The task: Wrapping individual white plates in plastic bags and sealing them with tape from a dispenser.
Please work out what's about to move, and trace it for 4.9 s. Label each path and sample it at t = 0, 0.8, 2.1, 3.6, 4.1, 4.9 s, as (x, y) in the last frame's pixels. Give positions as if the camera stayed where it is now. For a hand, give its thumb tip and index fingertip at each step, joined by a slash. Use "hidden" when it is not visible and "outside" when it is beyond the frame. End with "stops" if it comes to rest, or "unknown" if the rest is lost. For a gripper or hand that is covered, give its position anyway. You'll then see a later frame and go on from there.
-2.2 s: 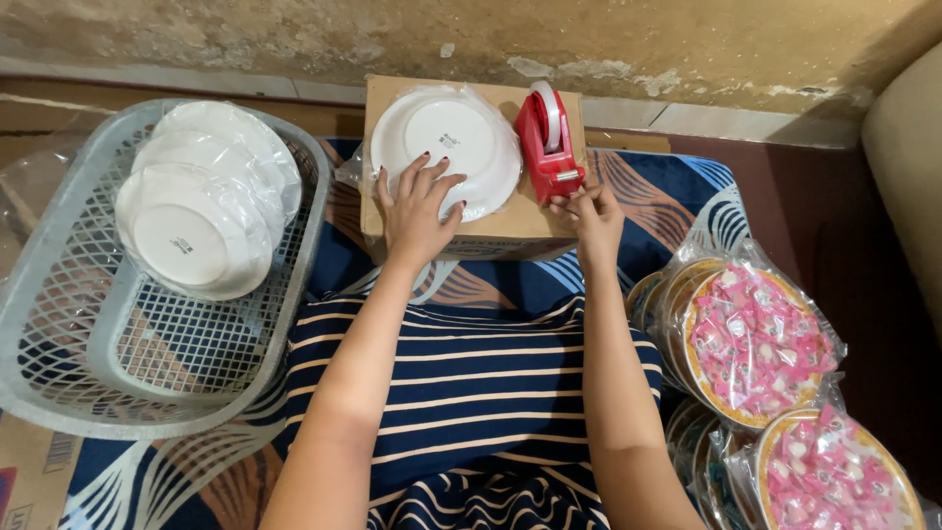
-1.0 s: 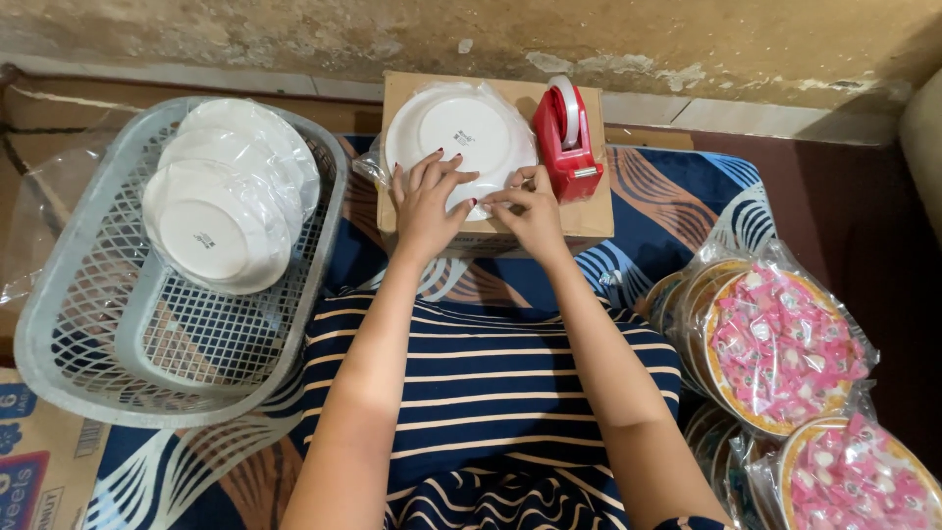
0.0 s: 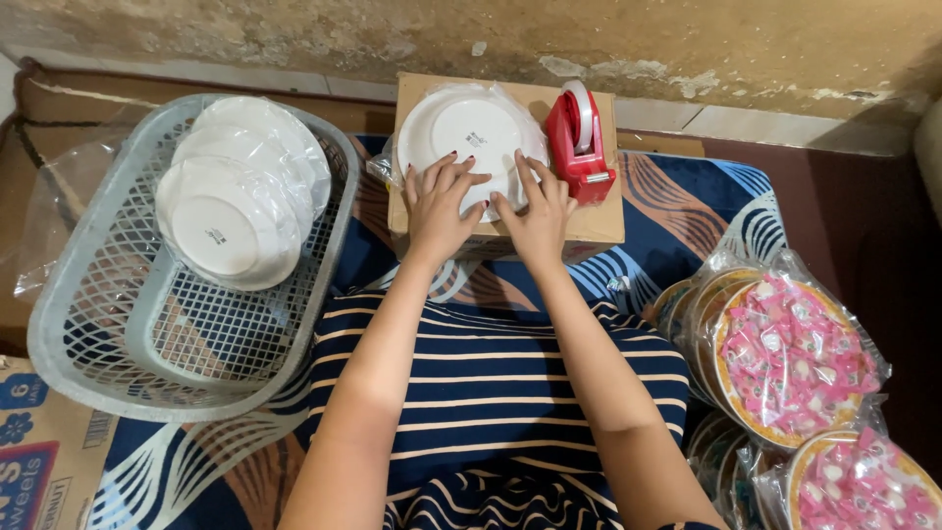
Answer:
white plate in clear plastic bag: (471, 149) (444, 153) (466, 151) stops
left hand: (484, 205)/(488, 181) (476, 221)/(482, 176) (480, 203)/(474, 214) (465, 210)/(459, 195) (470, 215)/(473, 212) (475, 215)/(477, 215)
right hand: (495, 194)/(518, 156) (489, 173)/(510, 133) (488, 231)/(515, 180) (485, 222)/(486, 203) (490, 223)/(492, 210) (495, 212)/(503, 214)

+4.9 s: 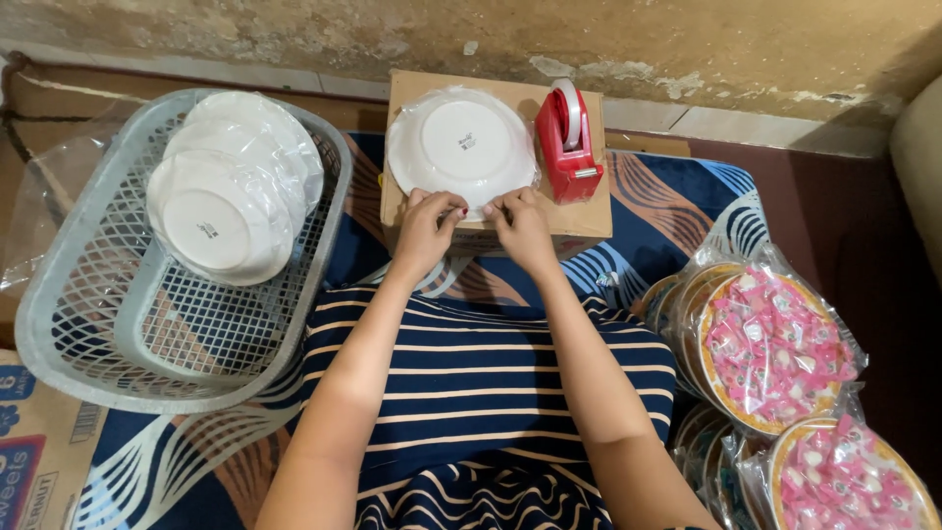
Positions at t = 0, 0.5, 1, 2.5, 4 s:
left hand: (465, 210)/(467, 210) (452, 205)/(439, 196) (461, 201)/(466, 169) stops
right hand: (485, 208)/(492, 210) (474, 201)/(488, 209) (474, 203)/(491, 211) (585, 156)/(591, 163) (593, 197)/(592, 200)

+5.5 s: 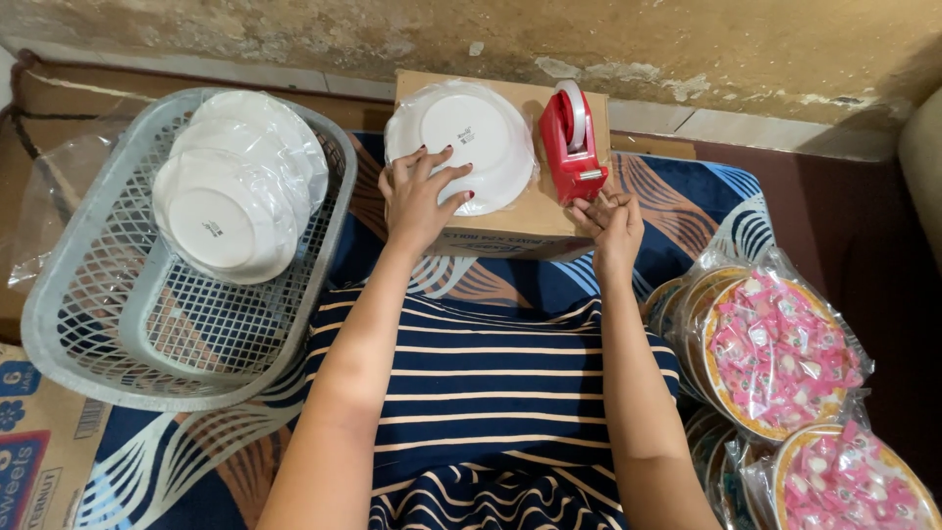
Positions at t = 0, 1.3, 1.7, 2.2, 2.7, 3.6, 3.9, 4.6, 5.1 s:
right hand: (613, 206)/(604, 207) (484, 209)/(479, 201) (488, 212)/(480, 201) (502, 210)/(484, 190) (499, 193)/(490, 188) (488, 217)/(479, 202) (492, 215)/(477, 201) (504, 206)/(493, 179) (471, 199)/(479, 191)

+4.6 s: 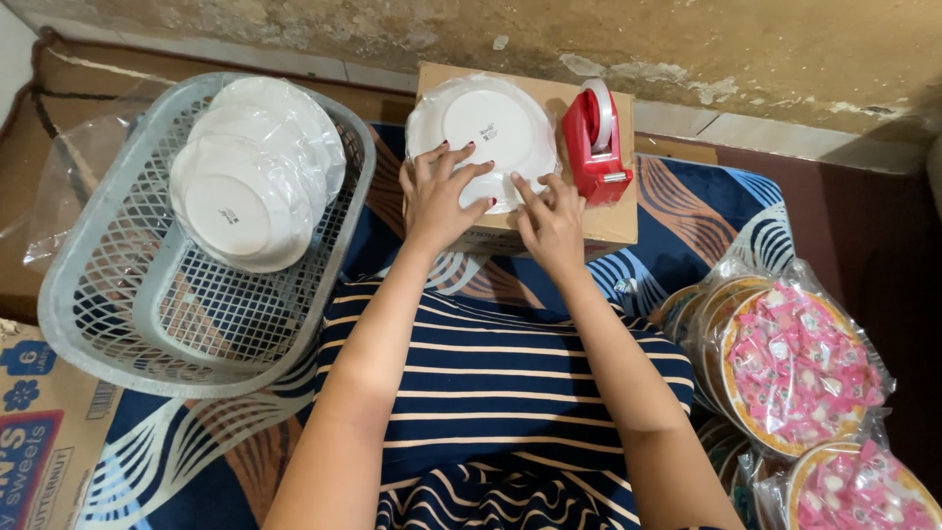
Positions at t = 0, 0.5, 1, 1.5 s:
right hand: (523, 205)/(514, 177) (490, 197)/(499, 189) (505, 190)/(507, 188) (506, 183)/(510, 184)

